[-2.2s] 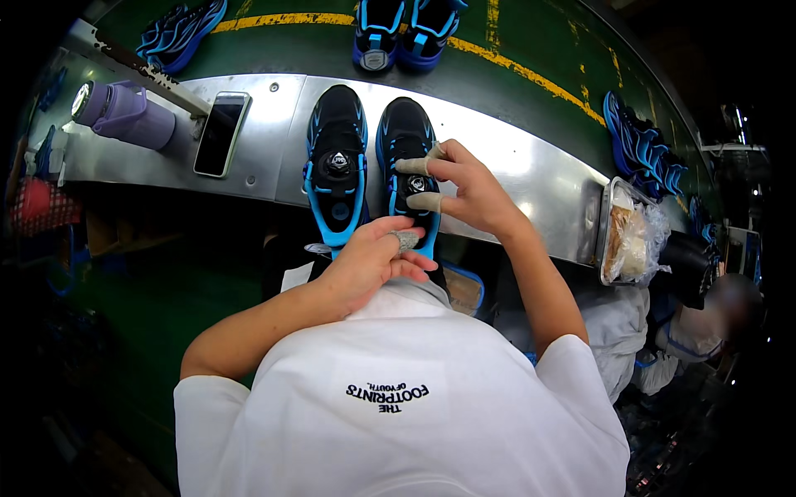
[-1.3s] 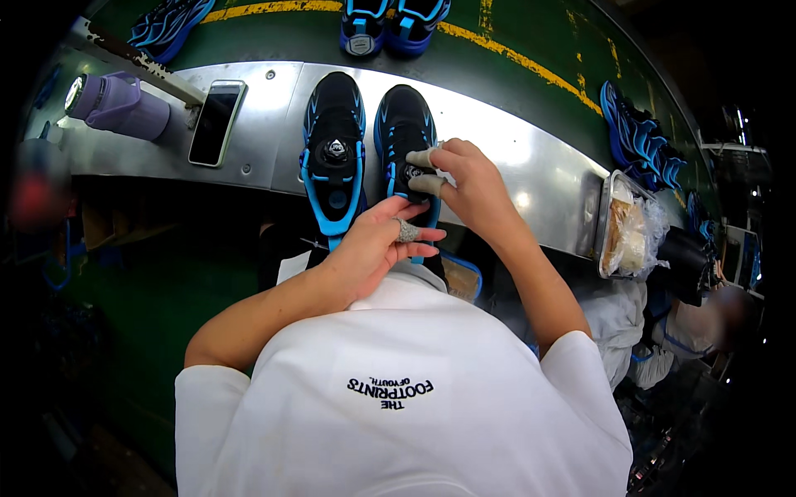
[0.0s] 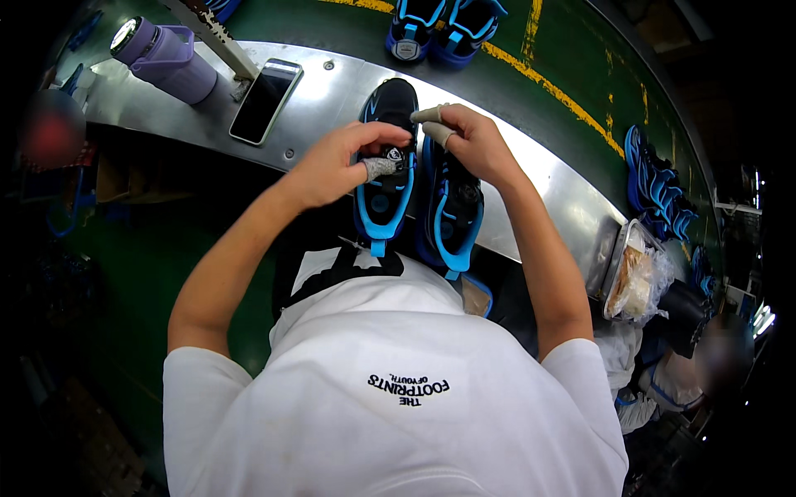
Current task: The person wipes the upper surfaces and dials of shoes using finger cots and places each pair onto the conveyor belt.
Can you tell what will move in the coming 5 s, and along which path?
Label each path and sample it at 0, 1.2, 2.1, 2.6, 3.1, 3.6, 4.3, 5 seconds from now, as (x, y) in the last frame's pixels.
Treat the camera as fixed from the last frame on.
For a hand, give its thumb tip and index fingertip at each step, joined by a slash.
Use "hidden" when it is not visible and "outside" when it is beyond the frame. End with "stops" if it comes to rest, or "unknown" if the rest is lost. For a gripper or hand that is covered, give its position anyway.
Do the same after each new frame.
black and blue left sneaker: (386, 164) (379, 161) (533, 48) (521, 51) stops
black and blue right sneaker: (453, 199) (453, 199) (569, 80) (546, 89) stops
black and blue left sneaker: (414, 26) (414, 26) (414, 26) (416, 10) (396, 164) (402, 180) (416, 185) (438, 189)
black and blue right sneaker: (468, 30) (468, 30) (468, 30) (461, 35) (466, 177) (463, 206) (465, 193) (478, 196)
left hand: (384, 170)/(403, 143) (334, 201)/(339, 173) (402, 182)/(416, 171) (362, 199)/(378, 193) (378, 168)/(388, 119) (383, 177)/(411, 152) (407, 174)/(430, 161) (437, 186)/(457, 173)
right hand: (427, 132)/(421, 120) (510, 146)/(495, 129) (523, 77)/(523, 62) (400, 49)/(401, 36) (443, 269)/(435, 230) (477, 199)/(478, 168) (480, 200)/(480, 161) (478, 201)/(479, 159)

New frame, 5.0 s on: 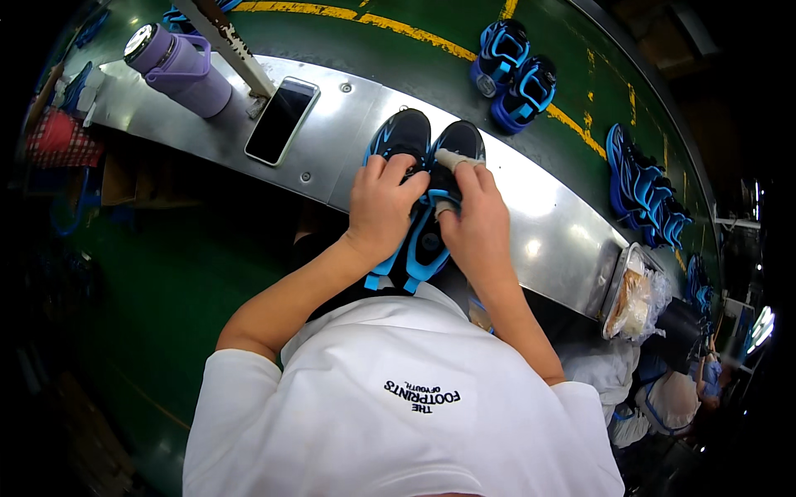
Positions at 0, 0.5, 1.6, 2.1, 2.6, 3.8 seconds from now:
black and blue left sneaker: (396, 193) (400, 199) (421, 164) (424, 169) (425, 170) (443, 164)
black and blue right sneaker: (444, 201) (459, 216) (479, 208) (471, 217) (473, 228) (490, 214)
left hand: (404, 193)/(424, 179) (392, 218)/(408, 219) (419, 191)/(454, 161) (419, 173)/(432, 171) (415, 177)/(431, 162) (444, 170)/(460, 158)
right hand: (445, 208)/(444, 163) (471, 245)/(469, 184) (461, 240)/(463, 189) (448, 242)/(451, 214) (451, 263)/(444, 238) (480, 227)/(480, 202)

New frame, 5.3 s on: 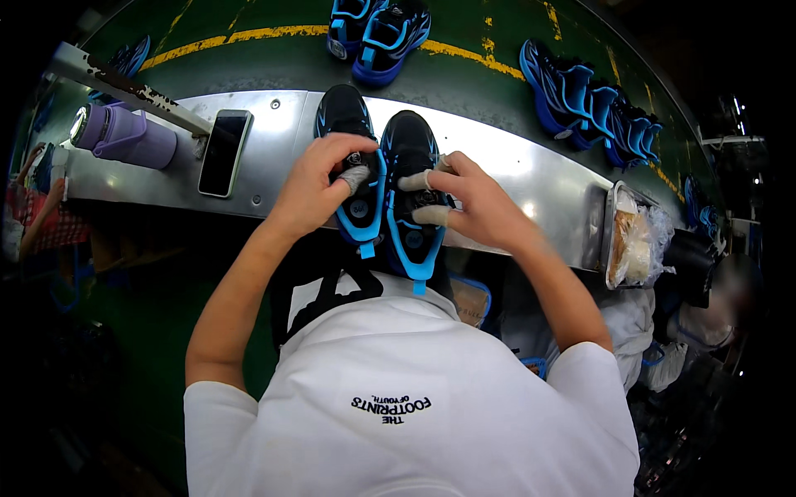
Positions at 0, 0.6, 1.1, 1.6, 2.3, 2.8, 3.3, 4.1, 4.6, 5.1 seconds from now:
black and blue right sneaker: (413, 194) (416, 196) (421, 197) (421, 196) (423, 196) (423, 195) (426, 196) (429, 202) (426, 202) (422, 196)
left hand: (355, 178)/(371, 147) (422, 262)/(431, 261) (431, 234)/(437, 232) (427, 236)/(437, 231) (430, 240)/(443, 232) (428, 243)/(443, 230) (433, 242)/(448, 230) (432, 218)/(411, 204) (416, 217)/(426, 197) (420, 254)/(431, 240)
right hand: (423, 213)/(418, 187) (438, 213)/(434, 183) (432, 223)/(409, 196) (440, 220)/(420, 195) (429, 224)/(422, 195) (433, 214)/(428, 189) (432, 215)/(430, 188) (417, 236)/(424, 170) (427, 232)/(430, 174) (427, 222)/(420, 189)

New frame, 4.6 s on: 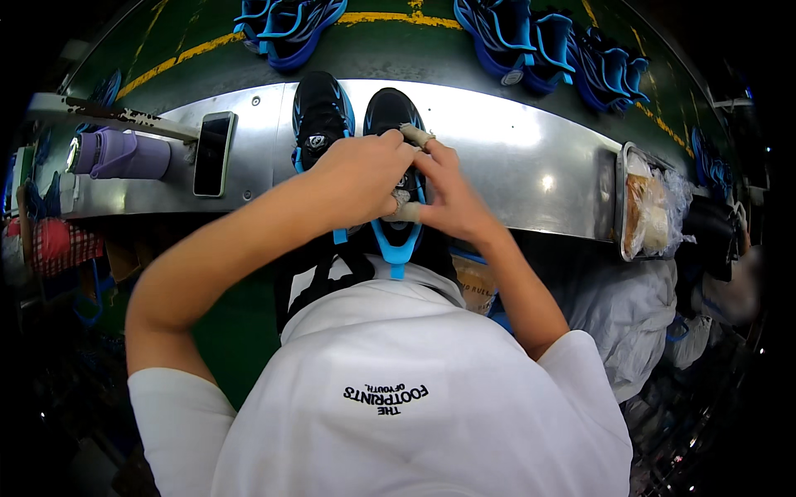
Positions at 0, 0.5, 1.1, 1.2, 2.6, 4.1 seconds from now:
black and blue left sneaker: (322, 139) (322, 139) (323, 148) (325, 147) (339, 159) (336, 160)
left hand: (387, 193)/(395, 171) (393, 230)/(407, 215) (328, 153)/(328, 132) (326, 153)/(327, 131) (330, 172)/(329, 130) (321, 199)/(335, 199)
right hand: (404, 207)/(399, 148) (399, 197)/(389, 165) (397, 162)/(391, 150) (393, 161)/(386, 150) (318, 95)/(323, 73) (319, 91)/(328, 72)

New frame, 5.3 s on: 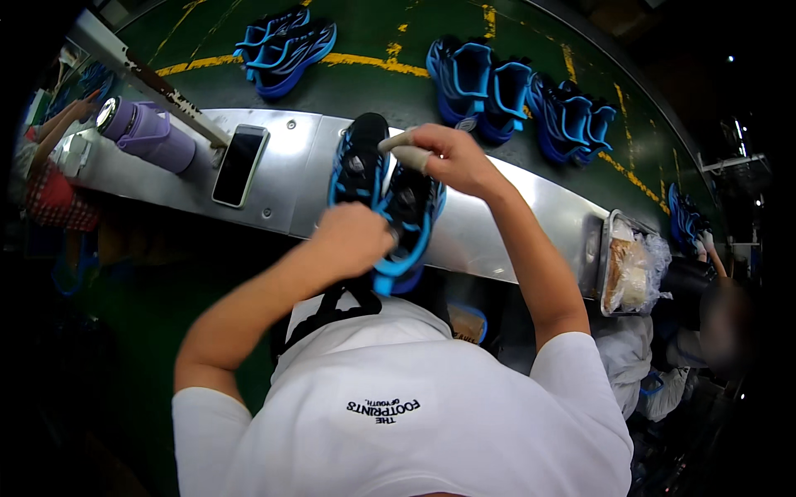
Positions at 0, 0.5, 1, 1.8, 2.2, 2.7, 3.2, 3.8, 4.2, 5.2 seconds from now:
black and blue left sneaker: (358, 176) (316, 36) stops
black and blue right sneaker: (408, 217) (381, 40) (374, 53) stops
black and blue left sneaker: (459, 81) (456, 73) (409, 150) (385, 198) (389, 212) (395, 207) (403, 176) (406, 177) (410, 184) (430, 189)
black and blue right sneaker: (505, 99) (506, 85) (463, 160) (442, 225) (446, 230) (448, 224) (463, 208) (461, 209) (464, 213) (486, 222)
left hand: (389, 236)/(368, 242) (385, 97)/(389, 87) (373, 212)/(355, 168) (385, 208)/(403, 171) (378, 244)/(399, 224) (393, 234)/(407, 226) (411, 202)/(419, 167) (416, 191)/(425, 179) (417, 199)/(439, 186) (439, 200)/(448, 176)
right hand: (400, 157)/(391, 147) (467, 113)/(478, 83) (419, 235)/(424, 207) (449, 226)/(444, 191) (458, 268)/(442, 234) (447, 260)/(436, 245) (444, 239)/(442, 204) (459, 223)/(454, 197) (468, 231)/(461, 205) (485, 239)/(480, 215)

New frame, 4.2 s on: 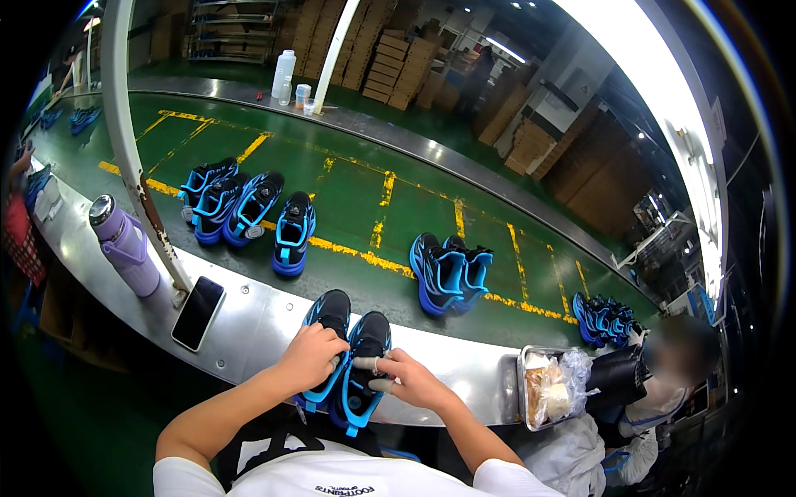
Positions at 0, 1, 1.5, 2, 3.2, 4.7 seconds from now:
black and blue left sneaker: (322, 348) (338, 352) stops
black and blue right sneaker: (363, 369) (377, 375) (384, 372) (386, 373) (387, 373) (382, 381)
left hand: (329, 359)/(346, 350) (346, 361)/(353, 342) (384, 408)/(386, 404) (380, 397)/(390, 393) (379, 395)/(387, 395) (341, 363)/(357, 340)
right hand: (371, 384)/(365, 364) (386, 389)/(380, 371) (387, 384)/(383, 362) (391, 382)/(387, 364) (388, 388)/(384, 371) (348, 313)/(348, 298)

